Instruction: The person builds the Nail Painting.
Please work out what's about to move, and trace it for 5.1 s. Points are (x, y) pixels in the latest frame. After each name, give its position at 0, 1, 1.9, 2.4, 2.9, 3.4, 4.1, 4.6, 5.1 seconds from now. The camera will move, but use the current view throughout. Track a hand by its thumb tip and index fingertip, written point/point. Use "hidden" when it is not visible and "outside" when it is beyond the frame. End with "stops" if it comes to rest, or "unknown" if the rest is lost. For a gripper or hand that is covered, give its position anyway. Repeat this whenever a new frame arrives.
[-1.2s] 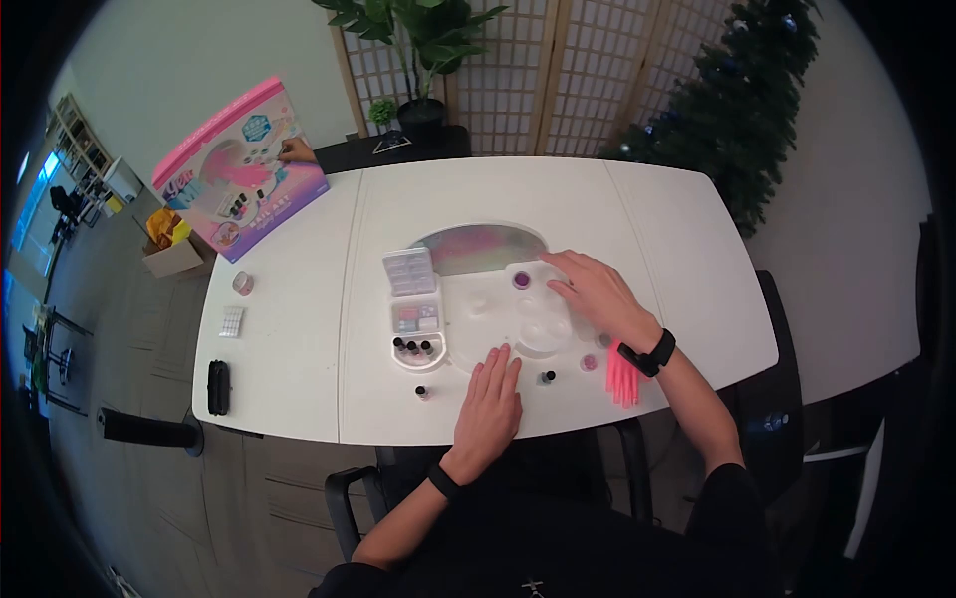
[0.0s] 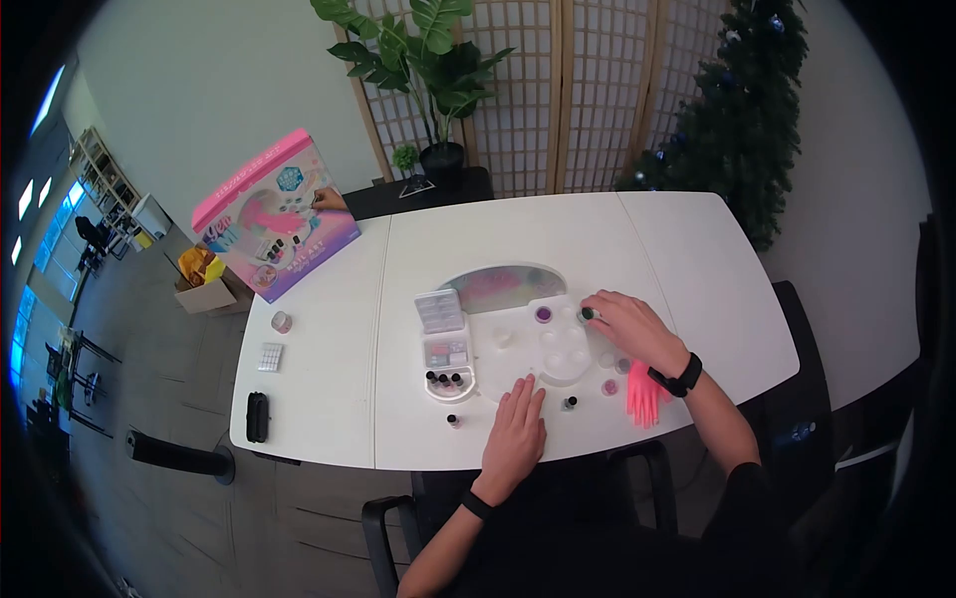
green glitter jar: (587, 314) (566, 310) stops
pink glitter jar: (609, 387) (609, 387) (609, 387) (591, 357) (570, 345) (551, 335) stops
teal glitter jar: hidden hidden (622, 338) (622, 339) (621, 340) (621, 340) (580, 330) stops
right hand: (596, 324)/(590, 310) (573, 318)/(569, 307) (610, 394)/(617, 388) (595, 368)/(597, 359) (549, 343)/(552, 337) (630, 349)/(627, 336) (585, 340)/(583, 327) (598, 337)/(597, 324) (623, 363)/(622, 351)

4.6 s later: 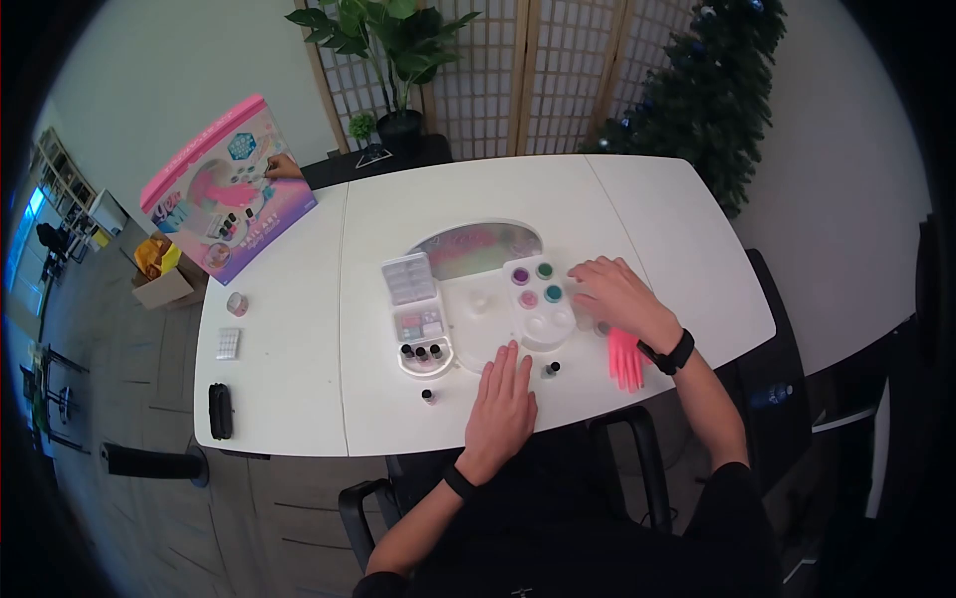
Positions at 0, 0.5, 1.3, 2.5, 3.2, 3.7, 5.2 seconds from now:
silver glitter jar: (602, 327) (603, 314) (537, 322) stops
white glitter jar: (584, 323) (584, 323) hidden (565, 315) stops
pink mannequin hand: (624, 353) (624, 353) (624, 353) (624, 353) (624, 353) (627, 332) (475, 316)
right hand: (580, 298)/(577, 284) (606, 325)/(604, 312) (543, 333)/(539, 321) (570, 323)/(568, 306) (637, 304)/(647, 285) (645, 292)/(642, 284) (486, 284)/(492, 286)

